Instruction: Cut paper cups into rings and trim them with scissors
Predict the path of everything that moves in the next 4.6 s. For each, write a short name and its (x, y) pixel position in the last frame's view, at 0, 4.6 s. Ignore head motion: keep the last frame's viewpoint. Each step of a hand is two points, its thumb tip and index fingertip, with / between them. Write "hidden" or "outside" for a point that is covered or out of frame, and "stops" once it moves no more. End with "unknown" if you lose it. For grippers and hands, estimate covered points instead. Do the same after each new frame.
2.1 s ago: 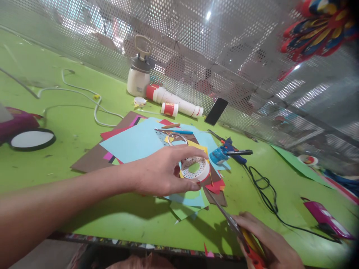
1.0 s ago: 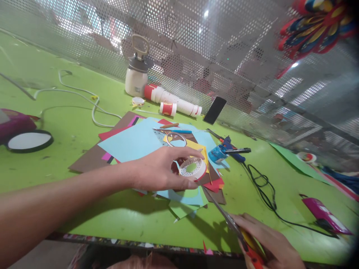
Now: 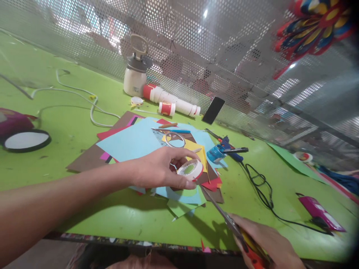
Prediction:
left hand: (200, 189)/(199, 166) (195, 198)/(210, 174)

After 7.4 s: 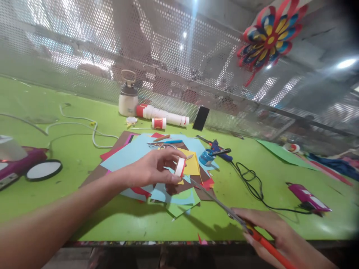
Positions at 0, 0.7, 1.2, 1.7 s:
white and red paper cup ring: (180, 169) (176, 154) stops
scissors with orange and yellow handles: (238, 220) (213, 193) stops
left hand: (183, 183)/(185, 162) (185, 167)/(182, 146) (182, 166)/(180, 148) (182, 167)/(183, 148)
right hand: (250, 233)/(228, 213) (216, 204)/(207, 184) (217, 202)/(206, 186) (222, 205)/(211, 185)

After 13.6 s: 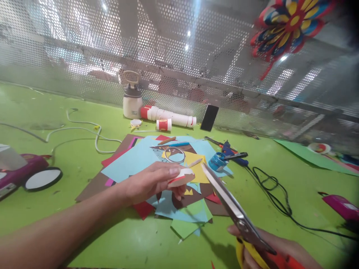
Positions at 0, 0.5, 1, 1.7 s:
white and red paper cup ring: (182, 178) (186, 173) (181, 164) (177, 163)
scissors with orange and yellow handles: hidden hidden (227, 221) (222, 213)
left hand: (180, 169)/(190, 185) (187, 186)/(189, 160) (188, 176)/(186, 153) (188, 173)/(178, 155)

